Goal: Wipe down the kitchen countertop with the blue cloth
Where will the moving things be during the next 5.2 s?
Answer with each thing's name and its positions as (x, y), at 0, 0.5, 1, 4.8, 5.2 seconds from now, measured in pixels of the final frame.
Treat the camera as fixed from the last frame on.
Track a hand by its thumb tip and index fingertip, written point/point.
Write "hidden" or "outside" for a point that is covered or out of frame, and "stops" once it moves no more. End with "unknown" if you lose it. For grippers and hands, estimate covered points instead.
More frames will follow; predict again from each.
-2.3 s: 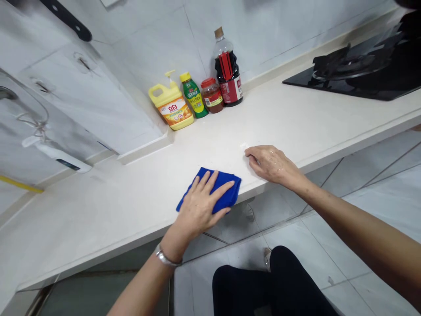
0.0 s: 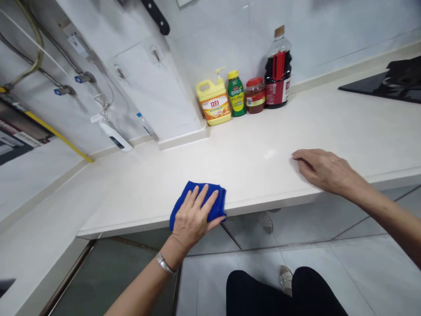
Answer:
blue cleaning cloth: (198, 205) (276, 186) (292, 186) (420, 159) (268, 195)
left hand: (222, 215)/(218, 191) (306, 200)/(295, 171) (261, 154)/(251, 132) (185, 207)/(187, 187) (188, 209)/(188, 189)
right hand: (300, 164)/(292, 160) (315, 146)/(301, 152) (288, 174)/(276, 163) (408, 168)/(391, 143) (261, 207)/(245, 187)

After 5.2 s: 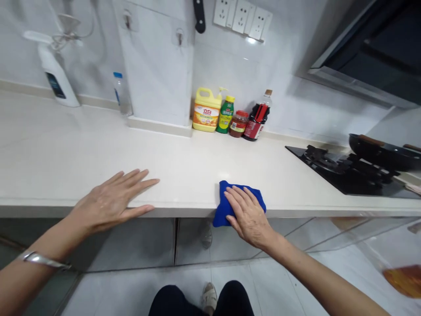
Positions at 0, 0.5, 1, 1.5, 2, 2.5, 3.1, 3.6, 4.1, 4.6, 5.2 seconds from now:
blue cleaning cloth: (238, 204) (151, 205) (171, 207) (248, 206) (217, 206) (162, 206) (193, 211) (148, 209) (149, 189) (163, 169) (164, 172)
left hand: (148, 203)/(155, 181) (136, 186)/(148, 172) (134, 181)/(143, 171) (145, 189)/(147, 176) (146, 189)/(148, 176) (140, 187)/(145, 175) (132, 194)/(136, 176) (128, 187)/(135, 170) (116, 189)/(122, 163) (121, 187)/(124, 173) (131, 165)/(128, 159)
right hand: (227, 214)/(223, 192) (130, 221)/(131, 193) (158, 224)/(149, 201) (244, 221)/(240, 194) (216, 222)/(210, 193) (149, 225)/(149, 192) (192, 224)/(185, 198) (139, 225)/(138, 192) (138, 185)/(140, 171) (157, 161)/(164, 157) (219, 184)/(215, 176)

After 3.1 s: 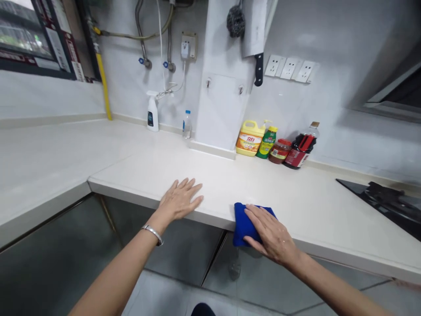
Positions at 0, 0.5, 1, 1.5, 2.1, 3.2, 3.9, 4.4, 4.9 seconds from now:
blue cleaning cloth: (252, 224) (215, 213) (211, 197) (218, 183) (222, 186) (250, 199) (233, 170) (198, 173) (155, 176)
left hand: (201, 199)/(201, 185) (201, 193)/(203, 180) (191, 193)/(197, 175) (195, 192)/(194, 182) (204, 177)/(198, 172) (267, 202)/(249, 185) (245, 172)/(236, 164) unknown
right hand: (247, 237)/(246, 210) (207, 225)/(208, 198) (205, 193)/(203, 182) (215, 176)/(218, 173) (268, 205)/(262, 197) (278, 205)/(268, 196) (279, 205)/(270, 197) (279, 204)/(271, 198) (276, 205)/(269, 200)

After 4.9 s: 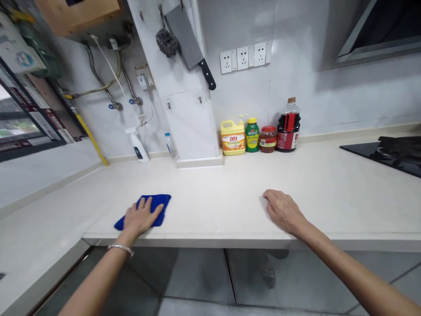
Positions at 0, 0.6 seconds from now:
blue cleaning cloth: (145, 212) (219, 190)
left hand: (161, 205)/(149, 198) (232, 190)/(224, 179)

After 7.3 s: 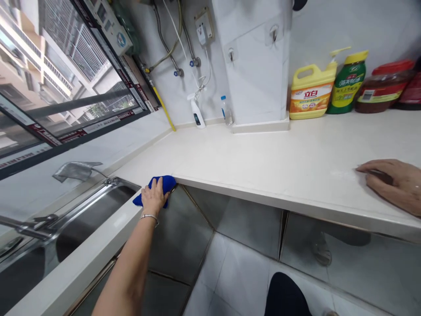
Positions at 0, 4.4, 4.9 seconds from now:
left hand: (168, 190)/(161, 178) (167, 189)/(157, 182) (168, 181)/(162, 177)

